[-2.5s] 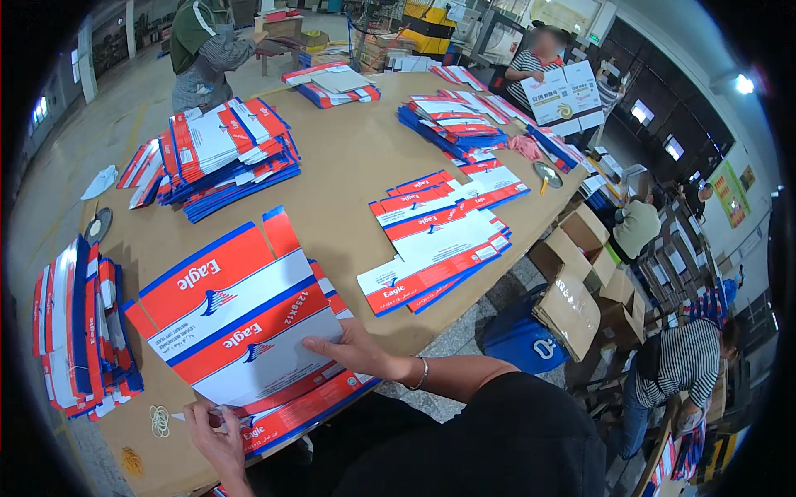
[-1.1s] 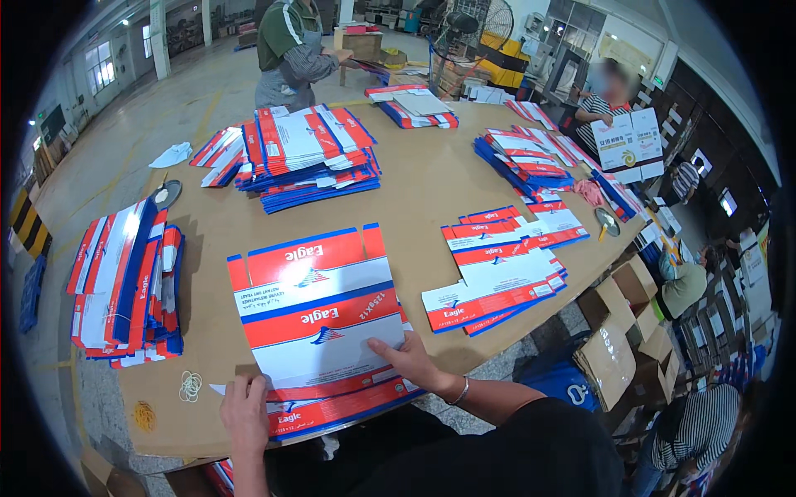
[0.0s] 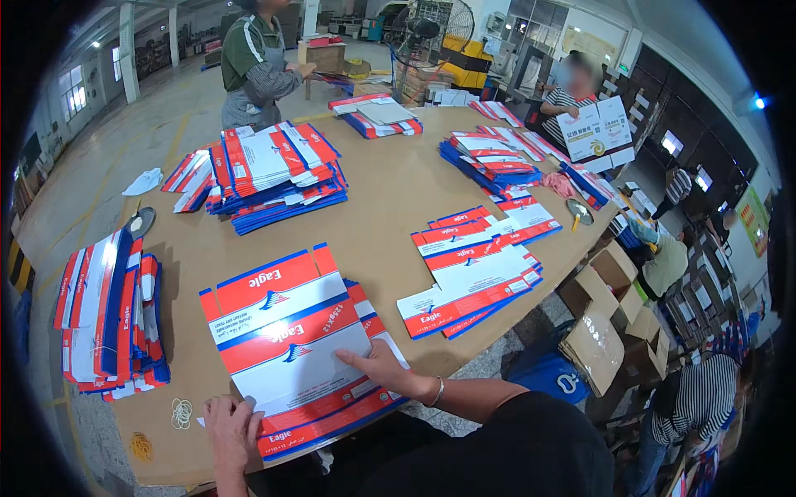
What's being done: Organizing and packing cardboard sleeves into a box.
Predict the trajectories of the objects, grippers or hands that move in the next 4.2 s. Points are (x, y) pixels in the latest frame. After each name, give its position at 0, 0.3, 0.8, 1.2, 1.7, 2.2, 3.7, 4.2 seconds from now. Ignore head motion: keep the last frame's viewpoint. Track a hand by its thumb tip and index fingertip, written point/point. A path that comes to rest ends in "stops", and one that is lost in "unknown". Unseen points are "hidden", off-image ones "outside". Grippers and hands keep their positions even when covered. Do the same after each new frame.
red, white and blue Eagle cardboard sleeve: (289, 348) (287, 349) (285, 352) (281, 360) (285, 358) (286, 355) (270, 369) (279, 372)
left hand: (254, 418)/(251, 408) (249, 413)/(244, 405) (244, 413)/(237, 411) (242, 418)/(235, 414) (243, 420)/(236, 417) (243, 421)/(237, 412) (252, 421)/(247, 413) (255, 414)/(248, 410)
right hand: (340, 355)/(335, 349) (341, 360)/(334, 354) (339, 364)/(332, 360) (337, 372)/(330, 366) (337, 371)/(330, 365) (337, 367)/(329, 363) (343, 347)/(341, 342) (349, 348)/(345, 342)

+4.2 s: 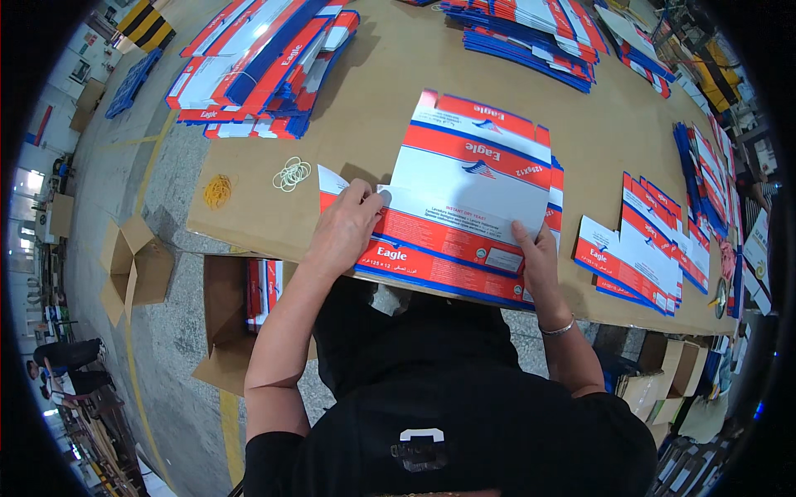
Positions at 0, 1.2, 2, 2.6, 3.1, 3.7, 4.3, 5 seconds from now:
red, white and blue Eagle cardboard sleeve: (470, 193) (471, 101) stops
red, white and blue Eagle cardboard sleeve: hidden (489, 225) (492, 228) (499, 220) (512, 211) (637, 231) (646, 250) (651, 257)
left hand: (377, 217)/(374, 209) (421, 263)/(420, 212) (424, 256)/(423, 218) (415, 252)/(412, 232) (410, 248)/(395, 246) (416, 259)/(413, 217) (418, 266)/(409, 215) (588, 276)/(574, 230)
right hand: (519, 220)/(515, 212) (467, 288)/(465, 236) (456, 304)/(463, 247) (554, 240)/(576, 219) (583, 252)/(577, 240) (678, 234)/(672, 234) (596, 296)/(602, 245) (678, 278)/(680, 303)

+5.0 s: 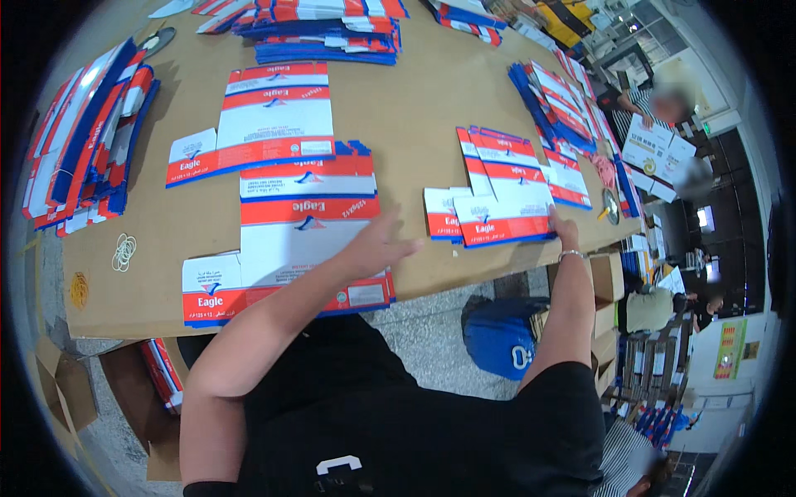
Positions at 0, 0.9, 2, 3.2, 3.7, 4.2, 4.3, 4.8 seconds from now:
bundle of Eagle cardboard sleeves: (500, 189) (496, 185) (135, 123) (231, 153) (211, 170) (218, 202) (55, 266) (223, 213)
left hand: (422, 247)/(397, 206) (435, 221)/(409, 183) (170, 182)/(125, 155) (257, 217)/(226, 200) (266, 216)/(231, 201) (270, 226)/(241, 210) unknown
right hand: (547, 205)/(560, 226) (534, 223)/(527, 226) (297, 197)/(327, 64) (259, 206)/(270, 149) (220, 204)/(182, 165) (236, 258)/(193, 248) (231, 265)/(198, 262) (260, 279)/(214, 276)

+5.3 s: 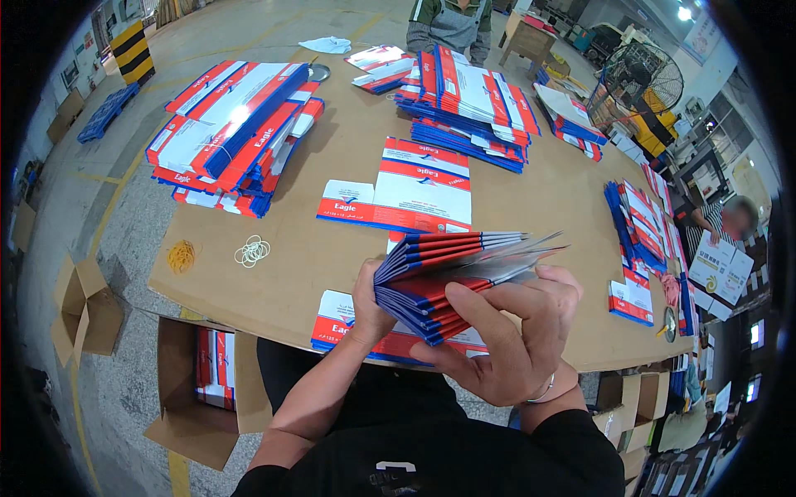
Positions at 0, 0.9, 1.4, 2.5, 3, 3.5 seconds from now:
bundle of Eagle cardboard sleeves: (448, 280) (436, 275) (403, 236) (120, 306) (163, 372) (172, 420)
right hand: (423, 351)/(452, 293) (411, 331)/(442, 284) (405, 268)/(431, 213) (306, 254)/(301, 244) (269, 253)/(269, 250) (259, 246)/(265, 244)

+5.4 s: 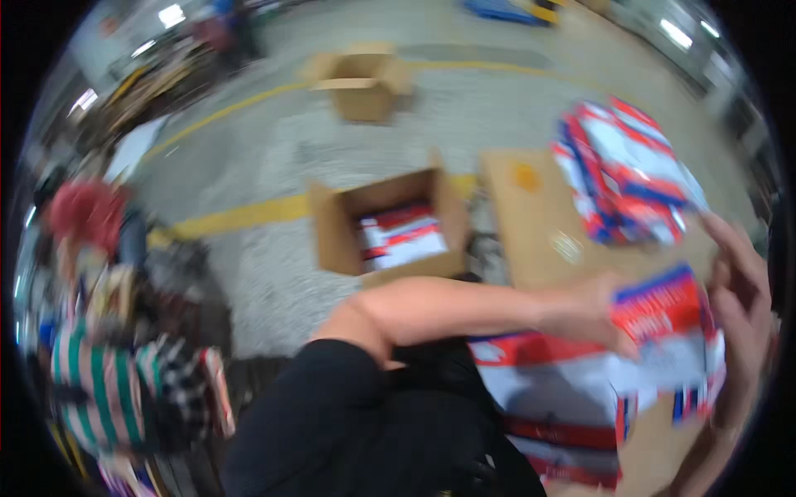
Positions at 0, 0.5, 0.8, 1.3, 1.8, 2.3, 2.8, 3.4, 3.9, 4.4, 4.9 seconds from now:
bundle of Eagle cardboard sleeves: (609, 367) (588, 351) (580, 368) (589, 378) (696, 244) (702, 140) (635, 150) (638, 167) stops
left hand: (622, 361)/(648, 310) (606, 292)/(603, 273) (605, 307)/(600, 290) (532, 386)/(544, 363) (674, 251)/(667, 235) (666, 189)/(652, 178) (558, 271)/(557, 268) (556, 267)/(555, 269) (562, 294)/(570, 288) (547, 350)/(566, 349) (544, 349)/(561, 351)
right hand: (701, 326)/(707, 241) (644, 379)/(655, 344) (595, 399)/(613, 389) (625, 367)/(637, 364) (649, 344)/(635, 329) (707, 197)/(690, 184) (658, 192)/(645, 192) (631, 306)/(640, 295) (539, 473)/(559, 475) (539, 477)/(551, 469) (537, 477)/(549, 470)

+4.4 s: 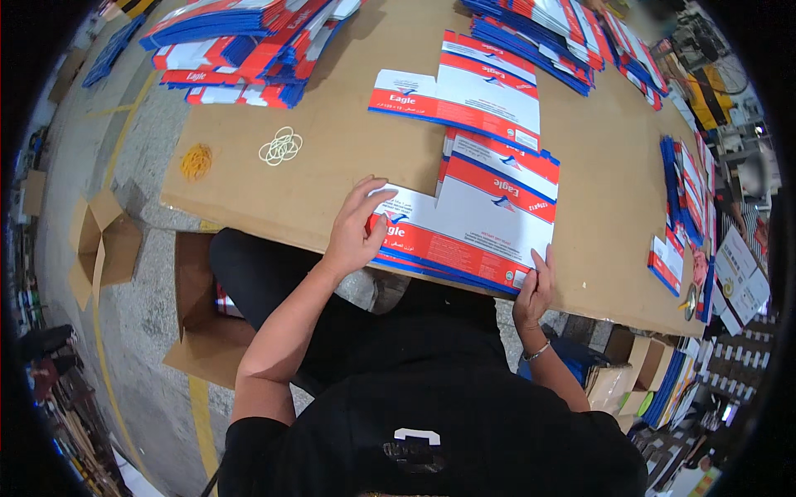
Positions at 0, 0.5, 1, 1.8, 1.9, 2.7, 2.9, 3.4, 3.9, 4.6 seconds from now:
red, white and blue Eagle cardboard sleeve: (483, 94) (483, 94) (483, 94) (446, 75) (448, 71) (441, 89) stops
red, white and blue Eagle cardboard sleeve: (488, 214) (486, 217) (489, 218) (484, 224) (484, 224) (493, 225) (501, 228) (508, 227) (502, 201) (502, 193)
left hand: (381, 218)/(392, 195) (379, 221)/(391, 202) (375, 225)/(391, 204) (381, 228)/(395, 208) (382, 229)/(395, 209) (400, 288)/(410, 237) (415, 287)/(416, 231) (428, 267)/(435, 213) (423, 229)/(423, 201) (411, 224)/(416, 201)
right hand: (535, 272)/(536, 253) (535, 275)/(535, 257) (547, 262)/(550, 245) (457, 140)/(468, 110) (456, 131)/(466, 104) (540, 230)/(552, 215) (545, 230)/(554, 215) (577, 235)/(585, 229) (565, 223)/(556, 214) (570, 218)/(560, 210)

